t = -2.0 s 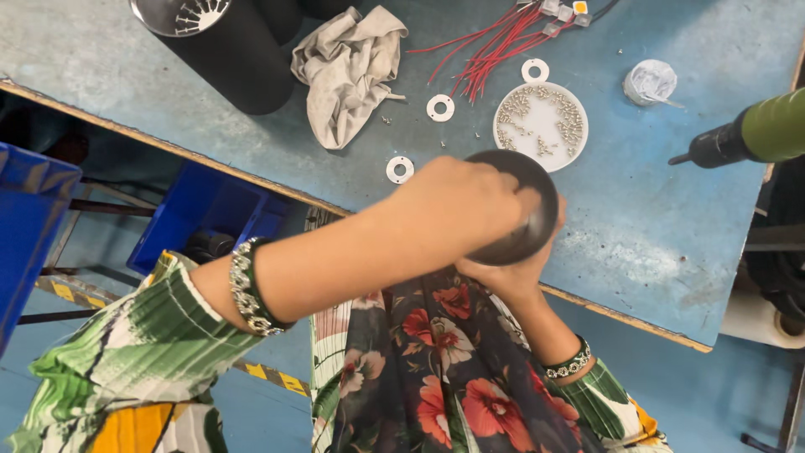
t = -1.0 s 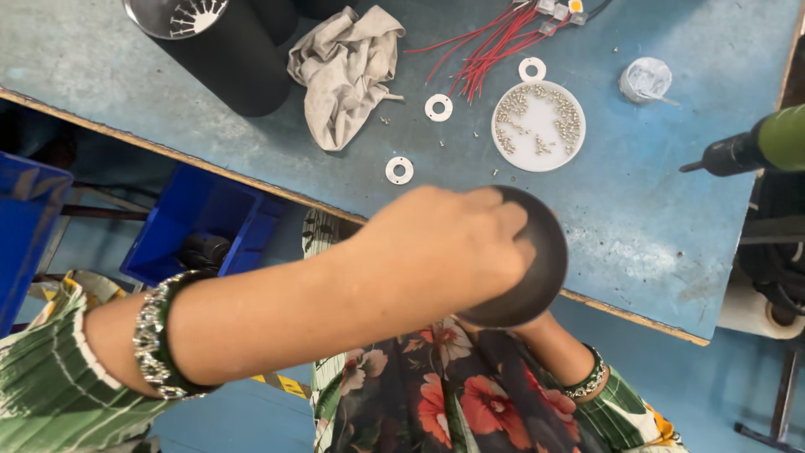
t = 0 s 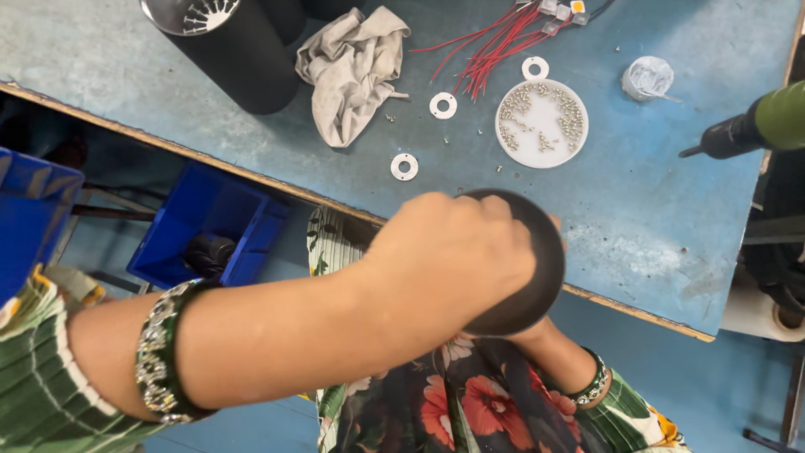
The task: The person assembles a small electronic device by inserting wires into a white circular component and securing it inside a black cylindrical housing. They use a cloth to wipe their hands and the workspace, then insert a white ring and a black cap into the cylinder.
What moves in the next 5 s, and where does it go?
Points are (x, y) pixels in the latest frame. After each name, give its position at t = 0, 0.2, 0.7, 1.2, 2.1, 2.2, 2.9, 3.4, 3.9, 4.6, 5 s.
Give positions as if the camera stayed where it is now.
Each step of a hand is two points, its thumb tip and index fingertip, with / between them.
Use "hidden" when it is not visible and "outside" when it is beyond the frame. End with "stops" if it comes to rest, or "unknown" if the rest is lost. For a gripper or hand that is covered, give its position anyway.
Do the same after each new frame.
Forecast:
left hand: (474, 281)/(488, 256) (486, 299)/(496, 284) (501, 308)/(502, 292) (498, 290)/(505, 282) (494, 288)/(508, 252) (496, 292)/(514, 248) (484, 310)/(495, 294) (491, 307)/(500, 291) (492, 303)/(499, 290) (477, 283)/(481, 269) (479, 286)/(486, 269)
right hand: (437, 304)/(447, 248) (451, 298)/(464, 258) (448, 327)/(443, 270) (456, 328)/(451, 272) (455, 331)/(455, 271) (451, 332)/(454, 269) (451, 329)/(454, 275) (451, 330)/(458, 277) (449, 328)/(458, 276) (468, 285)/(492, 236) (460, 286)/(486, 239)

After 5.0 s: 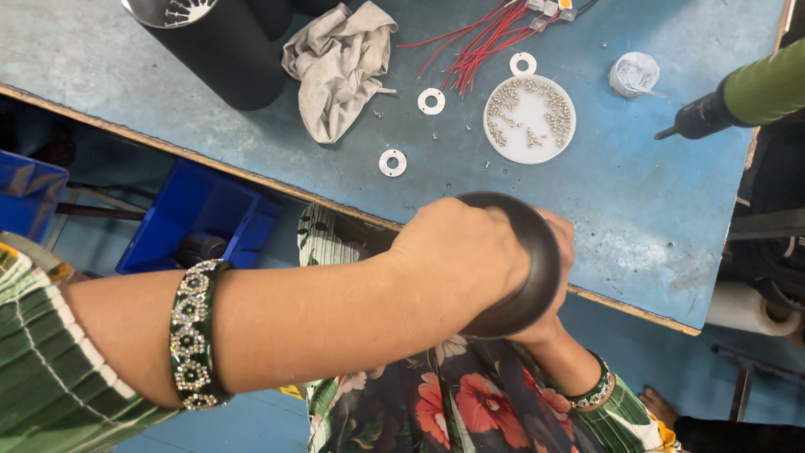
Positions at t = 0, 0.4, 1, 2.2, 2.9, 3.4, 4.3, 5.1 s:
black cylindrical housing: (498, 264) (504, 272) (499, 274) (505, 279) (508, 276) (508, 279) (498, 276) (517, 282)
left hand: (474, 282)/(481, 264) (511, 288)/(530, 246) (470, 294)/(485, 270) (499, 298)/(509, 272) (479, 292)/(500, 260) (489, 295)/(502, 268) (498, 294)/(520, 257) (472, 319)/(488, 299)
right hand: (456, 282)/(481, 233) (448, 297)/(469, 248) (459, 286)/(484, 240) (453, 303)/(477, 259) (450, 303)/(475, 262) (448, 296)/(474, 258) (446, 286)/(475, 250) (448, 285)/(486, 239)

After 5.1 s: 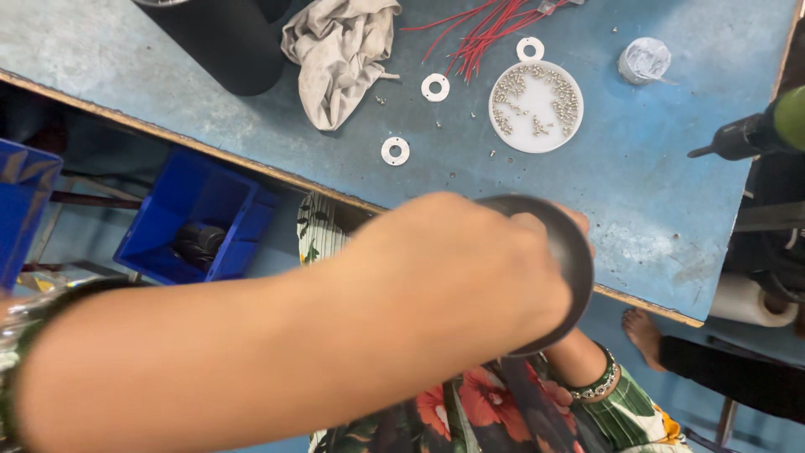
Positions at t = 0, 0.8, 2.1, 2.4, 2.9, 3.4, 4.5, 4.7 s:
black cylindrical housing: (523, 274) (513, 262) (490, 245) (482, 242) (487, 240) (496, 242) (501, 249) (503, 251)
left hand: (479, 311)/(495, 291) (516, 309)/(537, 260) (439, 267)/(455, 251) (453, 254)/(459, 246) (460, 250)/(464, 245) (468, 265)/(475, 252) (519, 264)/(536, 231) (509, 267)/(512, 254)
right hand: (452, 277)/(492, 231) (452, 271)/(503, 215) (459, 265)/(529, 206) (447, 275)/(525, 201) (444, 277)/(525, 204) (453, 286)/(494, 201) (450, 260)/(484, 221) (452, 259)/(489, 218)

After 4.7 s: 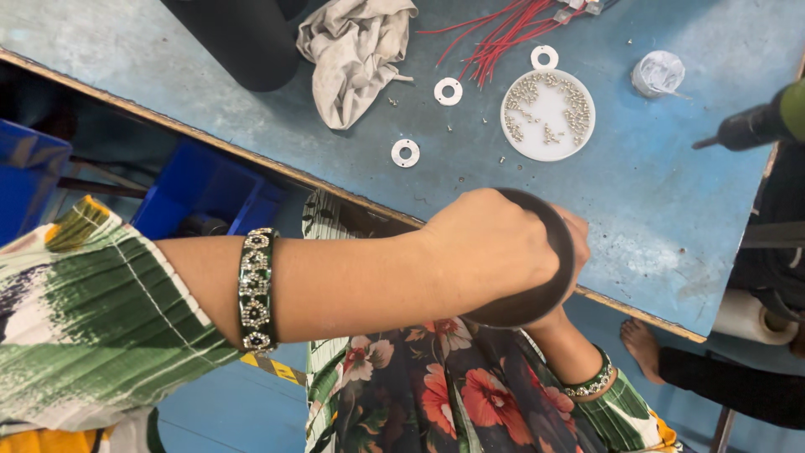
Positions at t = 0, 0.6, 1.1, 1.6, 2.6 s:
black cylindrical housing: (512, 258) (528, 263) (509, 252) (503, 255) (532, 243)
left hand: (518, 275)/(521, 260) (512, 272)/(536, 249) (480, 268)/(491, 256) (503, 260)/(507, 253) (472, 275)/(486, 261)
right hand: (460, 264)/(499, 223) (465, 258)/(511, 211) (467, 256)/(519, 209) (472, 258)/(530, 209) (543, 308)/(606, 231)

